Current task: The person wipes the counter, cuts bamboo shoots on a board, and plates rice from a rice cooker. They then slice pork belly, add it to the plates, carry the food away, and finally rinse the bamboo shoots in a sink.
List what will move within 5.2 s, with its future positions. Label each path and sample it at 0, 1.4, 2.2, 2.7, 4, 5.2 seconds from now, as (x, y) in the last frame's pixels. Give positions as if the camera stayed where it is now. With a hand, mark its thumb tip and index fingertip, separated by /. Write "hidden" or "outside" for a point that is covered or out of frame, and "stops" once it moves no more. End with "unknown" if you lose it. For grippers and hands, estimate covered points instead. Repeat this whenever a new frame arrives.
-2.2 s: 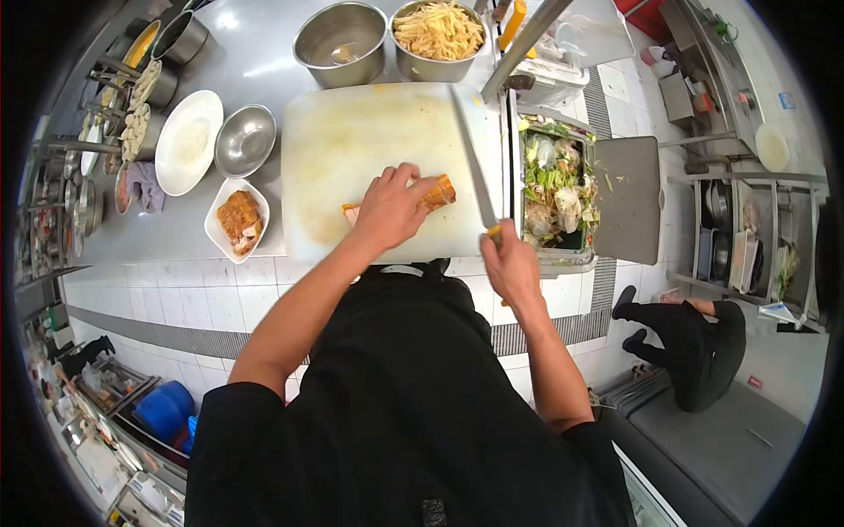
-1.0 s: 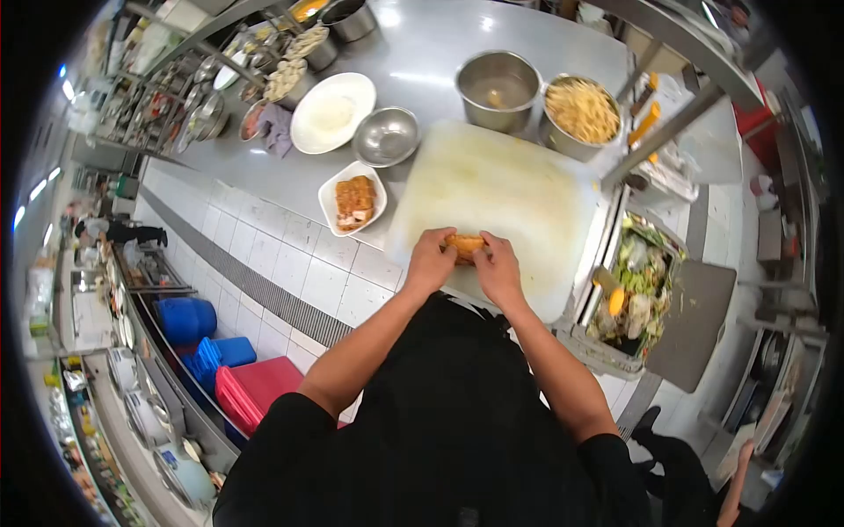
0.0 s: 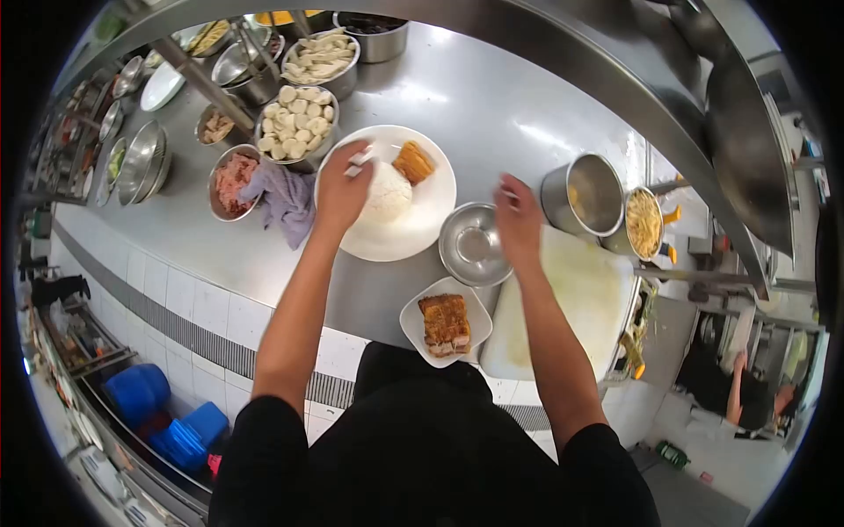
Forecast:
sliced pork belly portion: (414, 162) (178, 377) (99, 417) (100, 441) hidden hidden
round white plate with rice: (388, 192) (197, 390) (120, 423) (115, 440) hidden hidden
square white dish of pork belly: (446, 323) (226, 329) (99, 346) (84, 389) hidden hidden
left hand: (368, 166)/(366, 146) (200, 437)/(206, 430) (126, 446)/(127, 440) (119, 450)/(119, 447) (105, 325)/(107, 318) (88, 181)/(87, 173)
right hand: (498, 191)/(504, 178) (251, 334)/(256, 318) (101, 332)/(104, 333) (83, 379)/(87, 380) (222, 353)/(226, 358) (268, 228)/(282, 212)

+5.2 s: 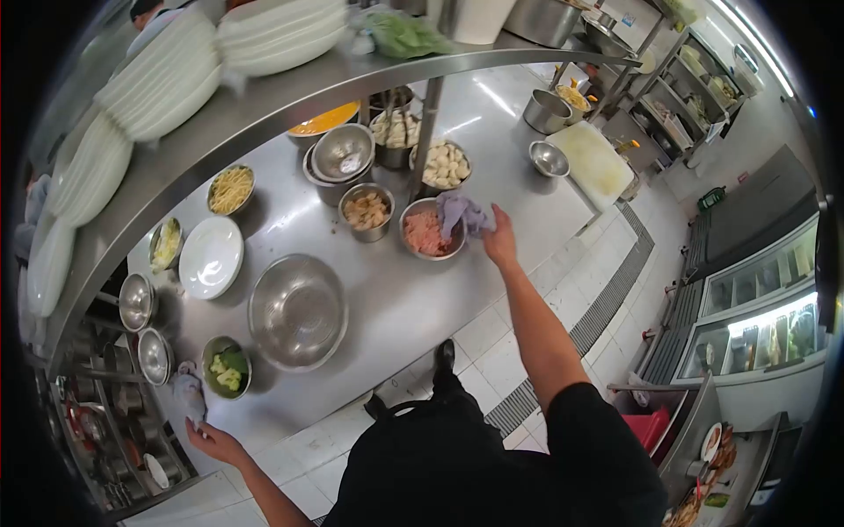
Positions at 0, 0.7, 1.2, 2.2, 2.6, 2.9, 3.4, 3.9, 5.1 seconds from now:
small shallow steel bowl: (549, 159) (548, 153) (421, 261) hidden hidden hidden hidden hidden hidden
purple cloth: (463, 215) (495, 204) (495, 204) (495, 204) (495, 204) (539, 161) (571, 193) (532, 229) (542, 218)
left hand: (198, 420)/(186, 417) (439, 266)/(432, 248) (391, 261)/(384, 247) (301, 362)/(298, 347) (532, 228)/(512, 201) (549, 171)/(545, 157) (555, 253)/(552, 241) (527, 243)/(526, 229) (555, 86)/(549, 83)
right hand: (489, 221)/(492, 202) (554, 169)/(550, 174) (531, 242)/(524, 240) (507, 343)/(508, 324) (560, 326)/(557, 318) (590, 323)/(588, 321) (572, 183)/(576, 170) (534, 217)/(534, 199) (647, 262)/(643, 266)

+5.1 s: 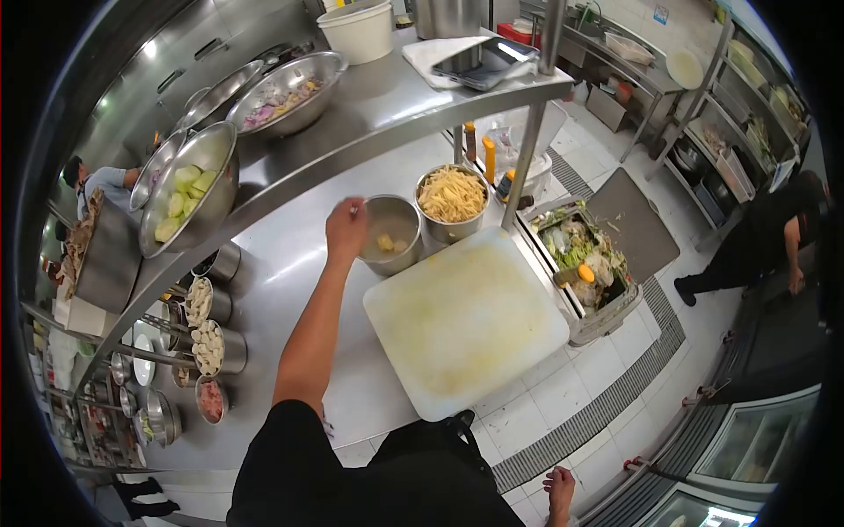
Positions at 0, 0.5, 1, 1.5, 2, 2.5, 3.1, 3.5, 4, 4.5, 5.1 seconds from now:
steel pot of bamboo shoot strips: (451, 200) (451, 200) (451, 200) (451, 200) (451, 174) (537, 240) (670, 157) (696, 156) (726, 156) (723, 138) (713, 110)
small pale yellow vegetable chunks: (390, 244) (427, 252) (467, 260) (537, 321) (655, 465) (700, 341) (733, 316) (732, 286) (771, 179) hidden hidden
left hand: (365, 204)/(362, 196) (399, 241)/(407, 235) (466, 270)/(459, 241) (453, 250)/(435, 228) (468, 196)/(447, 198) (558, 279)/(549, 286) (684, 184)/(682, 175) (705, 171)/(705, 165) (732, 167)/(728, 157) (732, 147)/(730, 140) (722, 120)/(720, 115)
right hand: (557, 466)/(553, 465) (546, 393)/(547, 388) (483, 245)/(471, 247) (549, 296)/(539, 304) (657, 445)/(652, 450) (690, 329)/(691, 332) (731, 307)/(727, 311) (729, 277)/(727, 279) (769, 174)/(767, 174) (775, 137)/(777, 137) (775, 145)/(776, 144)

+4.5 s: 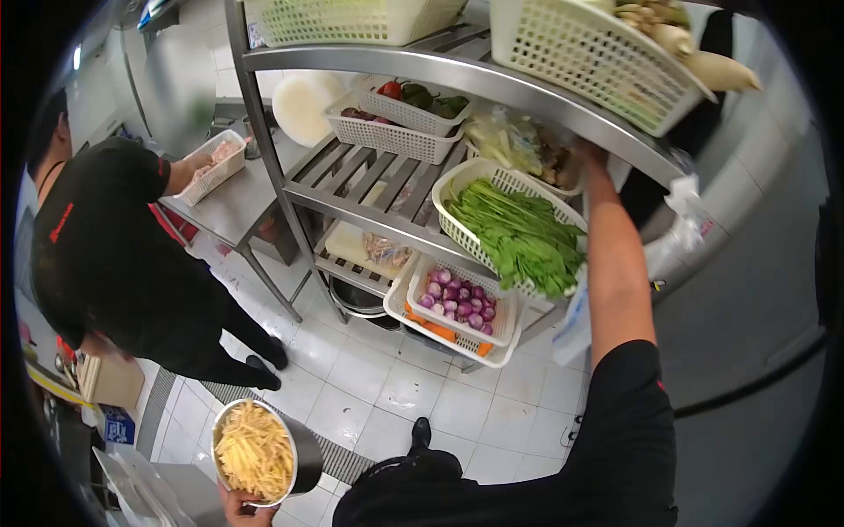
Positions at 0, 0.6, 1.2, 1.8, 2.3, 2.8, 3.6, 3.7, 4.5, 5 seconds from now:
steel pot of bamboo shoot strips: (261, 453) (216, 370) (136, 311) (88, 305) (80, 267) (86, 238) (115, 177) (121, 169) (186, 137) (196, 138)
left hand: (273, 501)/(254, 499) (230, 407)/(211, 410) (141, 335)/(132, 339) (94, 315)/(89, 321) (79, 281)/(75, 280) (83, 251)/(79, 250) (108, 189)/(107, 186) (114, 181)/(113, 178) (177, 146)/(178, 142) (188, 145)/(189, 142)
right hand: (568, 125)/(576, 117) (572, 139)/(574, 130) (232, 281)/(232, 274) (84, 312)/(81, 302) (75, 269)/(76, 262) (79, 242)/(80, 237) (110, 178)/(116, 168) (117, 169)/(124, 159) (198, 115)/(195, 119) (196, 122)/(196, 125)

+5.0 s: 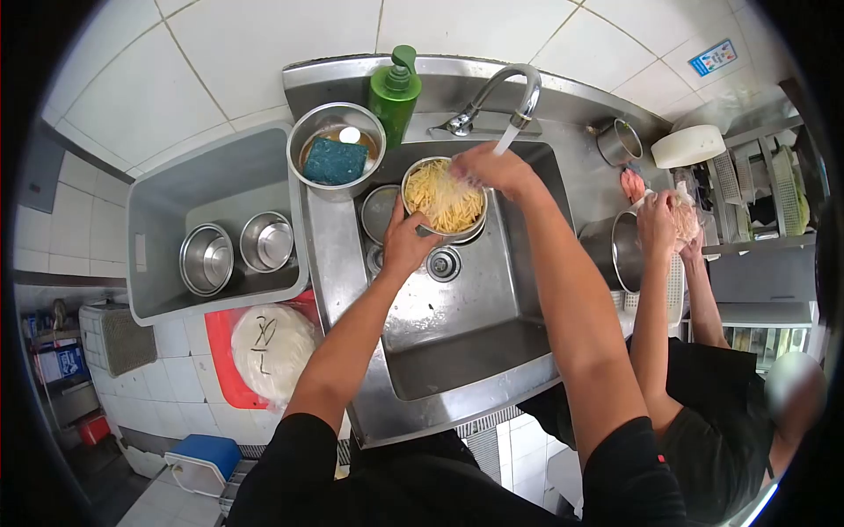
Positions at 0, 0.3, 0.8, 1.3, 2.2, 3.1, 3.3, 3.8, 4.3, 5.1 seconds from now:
steel pot of bamboo shoot strips: (444, 199) (445, 193) (442, 196) (446, 195) (450, 199) (432, 253) (430, 326) (517, 512) outside (662, 492)
left hand: (438, 233)/(425, 224) (443, 230)/(427, 218) (440, 237)/(423, 225) (439, 239)/(425, 227) (449, 239)/(432, 230) (423, 304)/(405, 294) (410, 376)/(392, 368) outside/(489, 526) outside (657, 492)/(661, 487)
right hand: (454, 157)/(457, 168) (451, 156)/(451, 170) (441, 172)/(442, 171) (428, 202)/(431, 170) (456, 150)/(456, 158) (489, 182)/(480, 185) (484, 283)/(482, 289) (524, 475)/(518, 473) (544, 526)/(538, 524) (559, 511)/(555, 509)

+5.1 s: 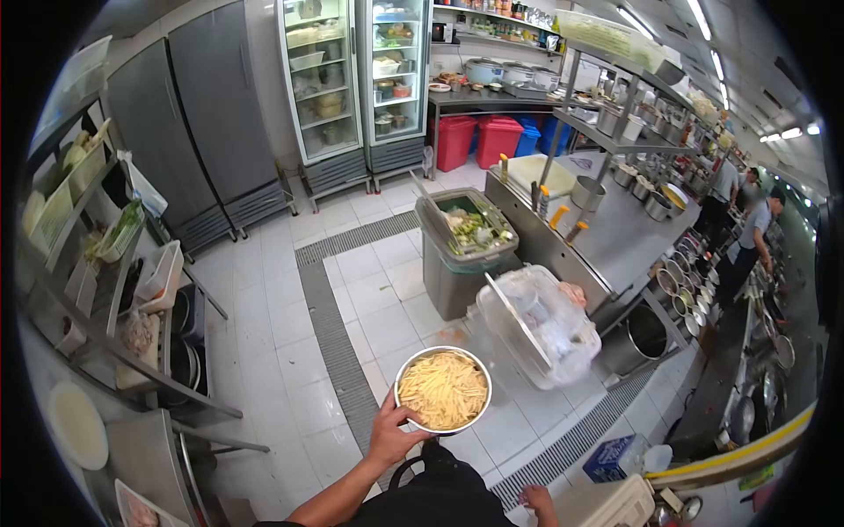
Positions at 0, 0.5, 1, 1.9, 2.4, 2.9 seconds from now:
steel pot of bamboo shoot strips: (443, 390) (327, 261) (359, 176) (433, 139) (459, 143) (475, 120)
left hand: (433, 429)/(419, 419) (333, 286)/(319, 284) (352, 185)/(345, 181) (325, 187)/(326, 187) (418, 56)/(415, 54) (424, 48)/(419, 48)
right hand: (523, 482)/(519, 487) (371, 253)/(376, 270) (374, 183)/(373, 192) (432, 142)/(431, 142) (456, 145)/(454, 145) (478, 122)/(476, 124)

